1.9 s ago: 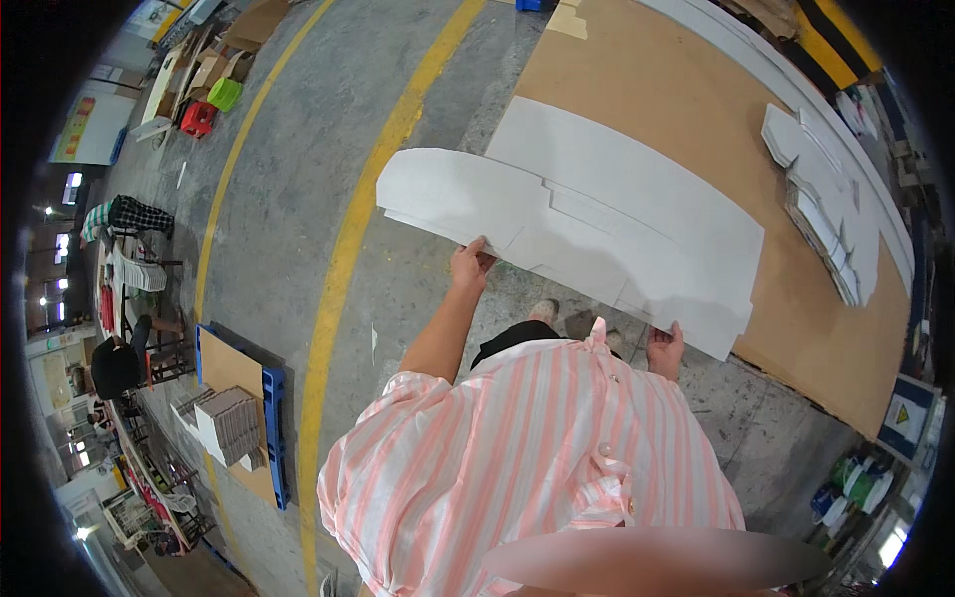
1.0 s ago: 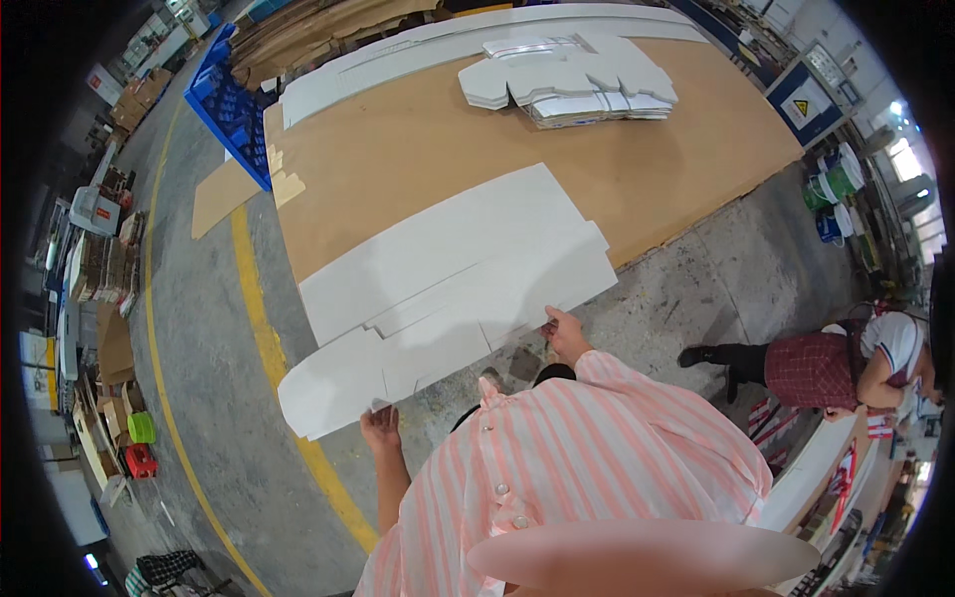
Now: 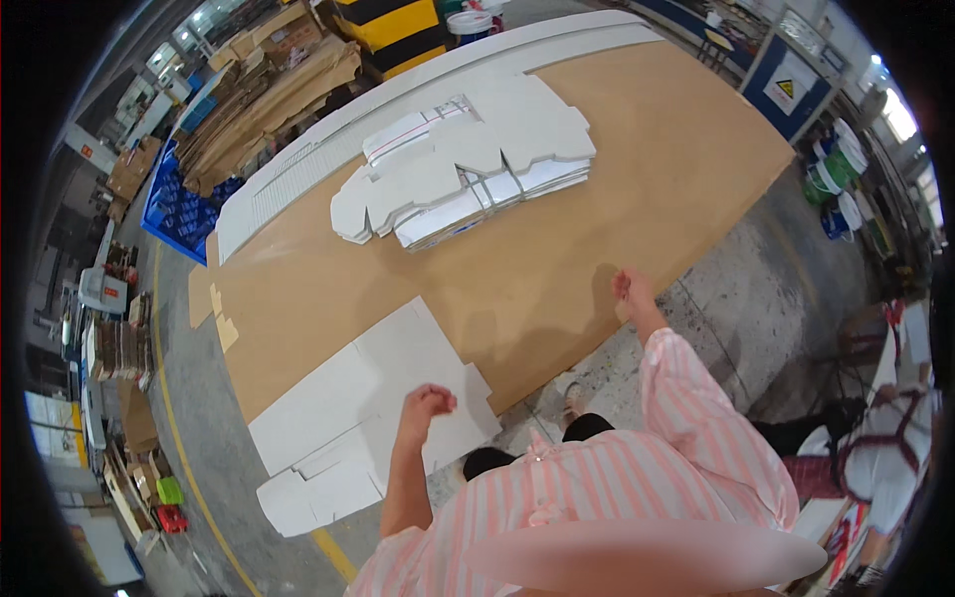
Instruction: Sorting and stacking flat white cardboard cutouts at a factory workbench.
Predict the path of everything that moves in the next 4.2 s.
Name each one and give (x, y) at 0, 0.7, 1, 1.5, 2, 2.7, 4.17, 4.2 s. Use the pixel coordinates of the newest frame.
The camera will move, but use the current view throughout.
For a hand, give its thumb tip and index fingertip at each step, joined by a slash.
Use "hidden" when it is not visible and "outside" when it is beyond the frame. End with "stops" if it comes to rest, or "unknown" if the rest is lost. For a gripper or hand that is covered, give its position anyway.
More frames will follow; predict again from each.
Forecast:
stack of white cardboard cutouts: (470, 157) (464, 167) (465, 165) (462, 160) (477, 156) (632, 223) (655, 249) (649, 253)
left hand: (438, 397)/(447, 395) (336, 245)/(343, 250) (337, 229)/(339, 234) (329, 219)/(332, 222) (333, 209)/(336, 209) (500, 257)/(488, 255) (517, 343)/(518, 343) (516, 343)/(517, 342)
right hand: (626, 267)/(620, 274) (588, 149)/(586, 157) (594, 142)/(597, 149) (591, 131)/(592, 133) (606, 128)/(605, 131) (736, 224)/(731, 223) (729, 227)/(726, 227) (725, 228)/(723, 227)

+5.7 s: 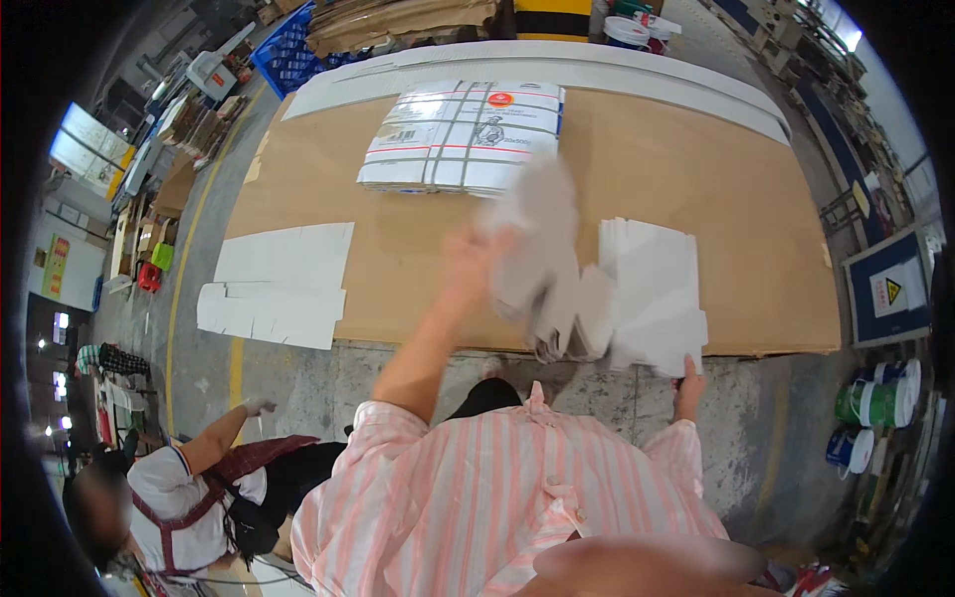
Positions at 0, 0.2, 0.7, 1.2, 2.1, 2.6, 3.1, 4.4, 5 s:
stack of white cardboard cutouts: (594, 298) (568, 299) (572, 291) (562, 305) (592, 269) (597, 262) (592, 260) (568, 273) (562, 280)
left hand: (510, 249)/(508, 235) (392, 265)/(397, 260) (445, 259)/(439, 248) (394, 274)/(394, 270) (583, 200)/(579, 200) (610, 259)/(589, 230) (586, 237)/(588, 226) (506, 273)/(494, 254) (509, 283)/(499, 264)
right hand: (688, 355)/(683, 361) (697, 352)/(691, 357) (697, 314)/(714, 315) (686, 363)/(683, 362) (673, 348)/(677, 341) (694, 289)/(700, 272) (687, 296)/(702, 278) (716, 320)/(709, 307) (734, 324)/(728, 315)

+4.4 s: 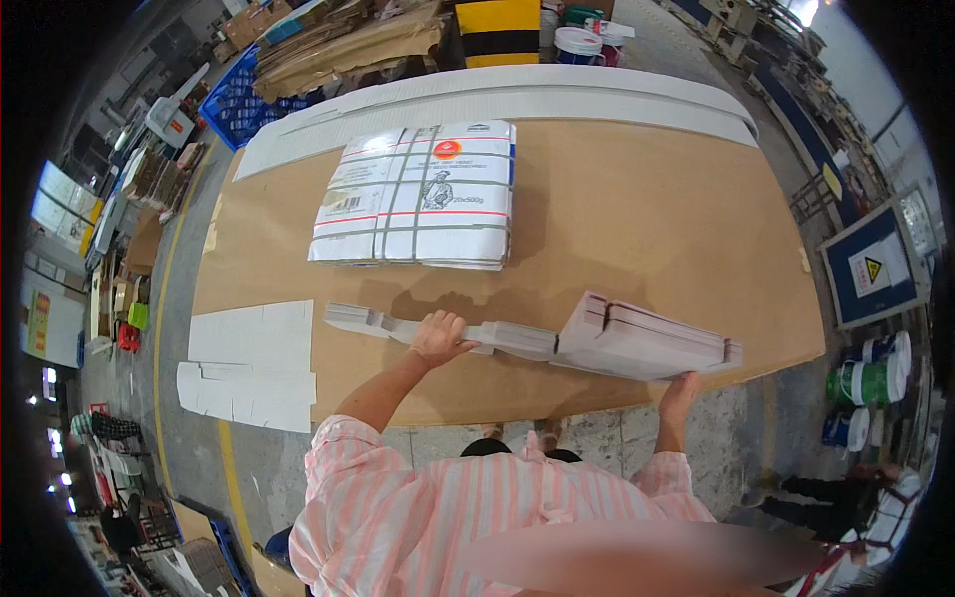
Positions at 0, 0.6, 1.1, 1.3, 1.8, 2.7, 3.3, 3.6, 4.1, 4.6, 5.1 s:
stack of white cardboard cutouts: (537, 343) (532, 349) (486, 457) (444, 486) (342, 485) (259, 397) (272, 394) (262, 392) (244, 379) (236, 385) (244, 391)
left hand: (474, 346)/(459, 328) (478, 356)/(466, 336) (422, 472)/(416, 448) (391, 500)/(383, 481) (298, 494)/(291, 486) (224, 396)/(227, 393) (240, 390)/(242, 388) (243, 390)/(246, 388) (248, 382)/(255, 372) (212, 408)/(209, 398) (193, 390)/(203, 385)
right hand: (694, 373)/(687, 358) (712, 378)/(707, 364) (657, 453)/(654, 448) (613, 473)/(618, 468) (469, 427)/(482, 421) (341, 332)/(367, 340) (352, 330)/(376, 341) (335, 325)/(354, 322) (201, 367)/(207, 353) (199, 372)/(204, 364) (205, 371)/(211, 358)

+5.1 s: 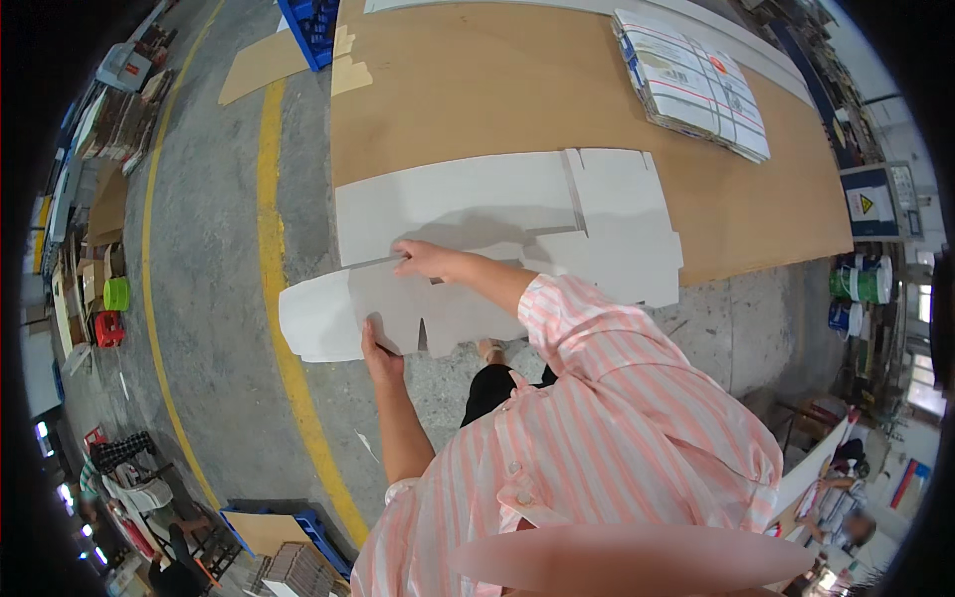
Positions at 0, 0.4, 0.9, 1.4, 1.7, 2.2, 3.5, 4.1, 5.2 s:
stack of white cardboard cutouts: (515, 284) (548, 275) (605, 276) (575, 279) (568, 275) (627, 268) (631, 240) (591, 272) (607, 262)
left hand: (364, 323)/(370, 310) (372, 318)/(373, 310) (673, 291)/(663, 268) (385, 325)/(384, 304) (392, 320)/(376, 312) (677, 282)/(669, 259) (650, 269)/(644, 235) (449, 340)/(443, 308) (564, 284)/(543, 264)
right hand: (402, 276)/(398, 253) (602, 228)/(621, 205) (620, 240)/(636, 216) (625, 240)/(643, 218) (629, 239)/(646, 217) unknown

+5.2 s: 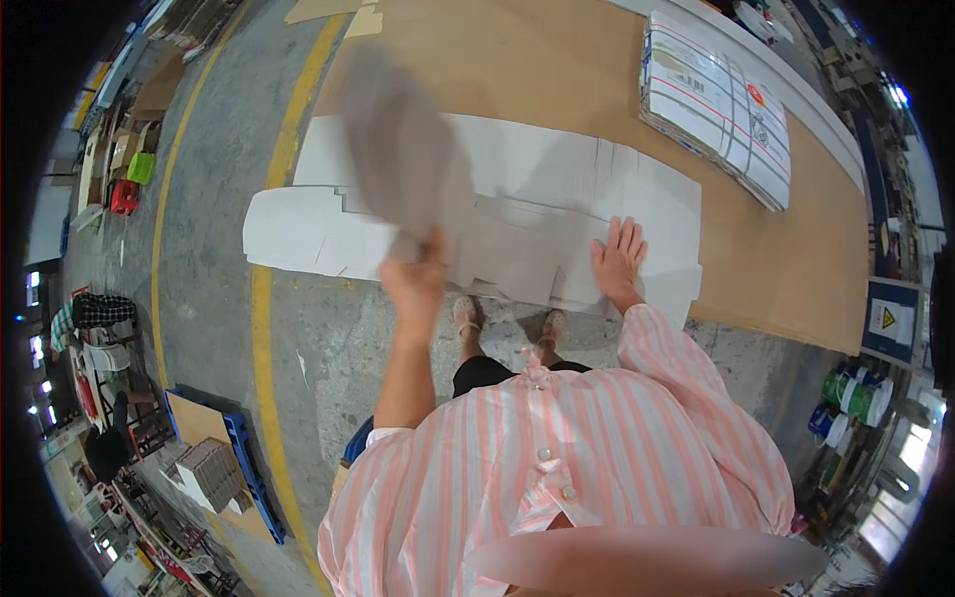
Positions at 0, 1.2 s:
left hand: (439, 246)/(421, 220) (365, 249)/(355, 242)

